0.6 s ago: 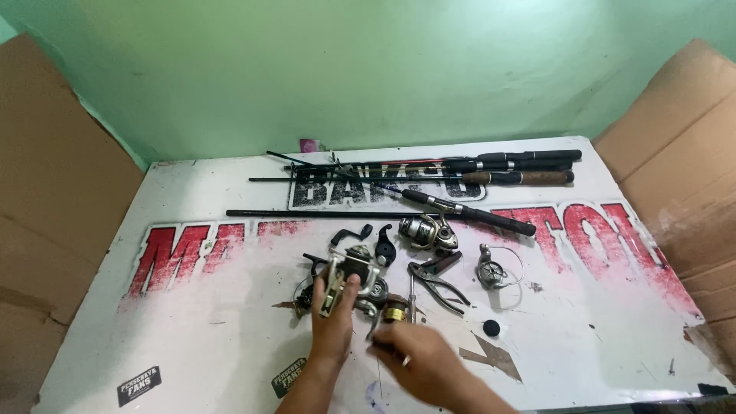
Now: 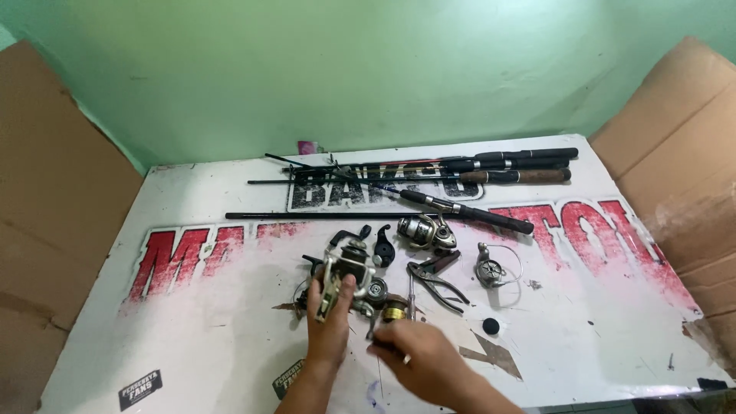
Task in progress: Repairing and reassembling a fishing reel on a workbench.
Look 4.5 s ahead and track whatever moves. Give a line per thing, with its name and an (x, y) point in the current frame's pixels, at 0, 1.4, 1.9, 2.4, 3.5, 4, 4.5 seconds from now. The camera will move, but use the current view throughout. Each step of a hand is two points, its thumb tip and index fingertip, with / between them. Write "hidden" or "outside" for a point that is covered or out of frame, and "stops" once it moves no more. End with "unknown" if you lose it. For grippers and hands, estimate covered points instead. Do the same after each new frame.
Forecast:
silver and black spinning reel with crank handle: (348, 274) (359, 296) (348, 305) (365, 310) (366, 317) stops
left hand: (349, 279)/(332, 266) (354, 300)/(345, 285) (343, 314)/(332, 290) (357, 322)/(351, 294) (368, 334)/(361, 302) (362, 322)/(357, 296) (361, 329)/(355, 298)
right hand: (369, 352)/(377, 339) (397, 311)/(403, 301) (395, 356)/(396, 332) (392, 293)/(389, 281) (394, 311)/(394, 295) stops

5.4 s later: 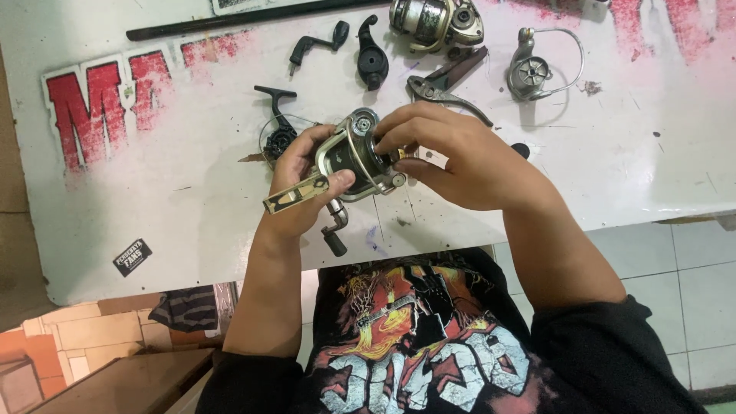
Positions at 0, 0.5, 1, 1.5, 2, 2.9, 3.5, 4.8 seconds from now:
silver and black spinning reel with crank handle: (351, 162) (351, 158) (352, 162) (350, 161) (351, 147) (355, 159) (359, 157) (335, 104)
left hand: (352, 175)/(341, 135) (351, 171)/(339, 132) (352, 176)/(342, 134) (354, 177)/(341, 130) (340, 154)/(342, 118) (353, 168)/(342, 130) (354, 168)/(343, 128) (309, 95)/(318, 69)
right hand: (389, 161)/(376, 144) (380, 172)/(374, 115) (386, 164)/(380, 138) (388, 168)/(371, 126) (396, 135)/(379, 115) (384, 138)/(390, 144) (381, 136)/(391, 139) outside

